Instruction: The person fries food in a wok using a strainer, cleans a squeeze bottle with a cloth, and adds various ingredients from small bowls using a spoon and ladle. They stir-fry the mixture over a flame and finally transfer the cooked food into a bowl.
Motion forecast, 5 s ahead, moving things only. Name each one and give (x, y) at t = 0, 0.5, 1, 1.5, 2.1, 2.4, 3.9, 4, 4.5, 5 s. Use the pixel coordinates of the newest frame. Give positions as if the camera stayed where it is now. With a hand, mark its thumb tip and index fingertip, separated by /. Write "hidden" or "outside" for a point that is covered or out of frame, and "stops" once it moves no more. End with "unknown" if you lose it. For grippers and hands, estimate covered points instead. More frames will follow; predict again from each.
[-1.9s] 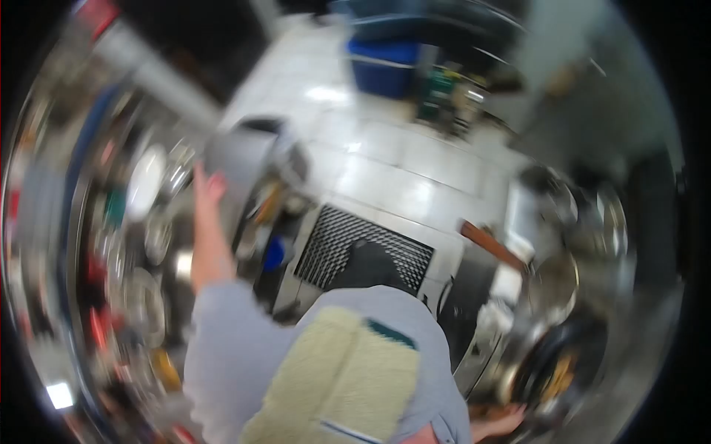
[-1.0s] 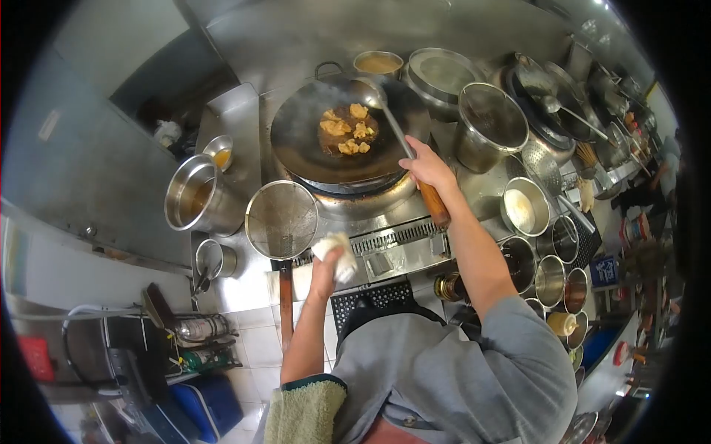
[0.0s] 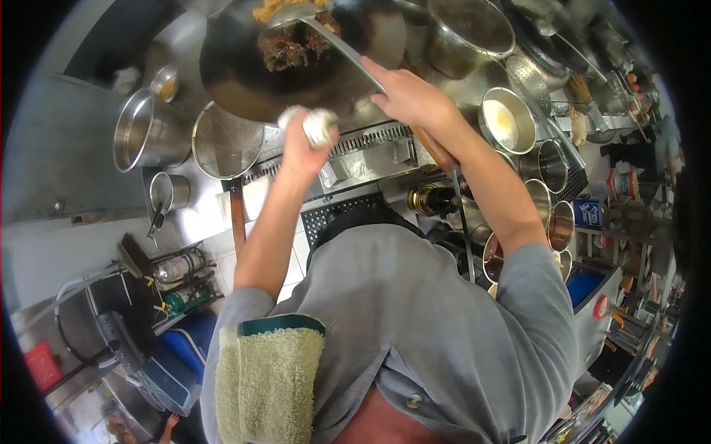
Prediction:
large black wok: (302, 53) (303, 40) (302, 36) (302, 33) (305, 34) (301, 39) (287, 33) stops
metal ladle with wooden handle: (367, 73) (360, 73) (365, 79) (351, 60) (371, 79) (356, 73) (349, 64) (275, 49) (131, 128) (292, 58)
folded white cloth: (312, 124) (308, 109) (291, 97) (304, 109) (297, 101) (297, 107) (264, 149) (258, 176) (232, 207) (239, 174)
golden fried food pieces: (283, 13) (293, 29) (293, 29) (289, 18) (305, 27) (295, 31) (286, 32) stops
left hand: (302, 107)/(315, 104) (297, 101)/(311, 98) (282, 84)/(296, 83) (298, 97)/(312, 99) (290, 89)/(303, 90) (288, 98)/(304, 97) (247, 130)/(265, 124) (242, 160)/(261, 153) (211, 202)/(235, 181) (219, 172)/(255, 151)
right hand: (380, 101)/(369, 62) (374, 98)/(360, 60) (386, 106)/(370, 67) (371, 94)/(360, 59) (400, 113)/(380, 72) (375, 98)/(360, 60) (350, 122)/(364, 81) (295, 115)/(301, 68) (139, 136)/(124, 121) (322, 113)/(312, 93)

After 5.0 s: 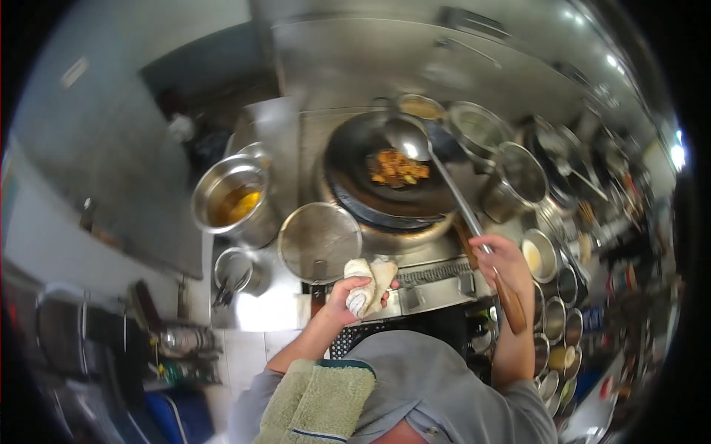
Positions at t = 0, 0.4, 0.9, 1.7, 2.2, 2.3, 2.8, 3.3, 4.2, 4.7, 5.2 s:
large black wok: (398, 166) (398, 166) (404, 161) (418, 180) (416, 189) (416, 182) (410, 184) (413, 200) (439, 201) stops
metal ladle with wooden handle: (464, 211) (465, 201) (490, 232) (522, 256) (506, 250) (512, 261) (490, 257) (481, 256) (485, 269) (515, 272) (497, 311)
folded white cloth: (368, 284) (414, 248) (419, 224) (423, 244) (422, 262) (415, 243) (411, 250) (411, 289) (420, 277) (442, 281) (413, 277)
golden fried food pieces: (399, 169) (399, 169) (390, 161) (418, 178) (397, 183) (401, 190) (408, 155) (411, 151) (436, 210) (454, 197) (470, 208)
left hand: (364, 279)/(390, 269) (401, 227)/(429, 233) (416, 210)/(421, 209) (418, 226)/(430, 227) (415, 243)/(426, 246) (412, 226)/(423, 230) (407, 236)/(418, 239) (412, 266)/(418, 268) (422, 261)/(428, 265) (441, 265)/(448, 268) (417, 260)/(425, 267)
right hand: (480, 255)/(473, 240) (460, 224)/(453, 220) (502, 258)/(494, 254) (534, 283)/(525, 283) (512, 276)/(505, 273) (520, 283)/(512, 281) (495, 288)/(490, 284) (484, 285)/(489, 252) (490, 263)/(490, 273) (526, 284)/(523, 283) (499, 327)/(496, 312)

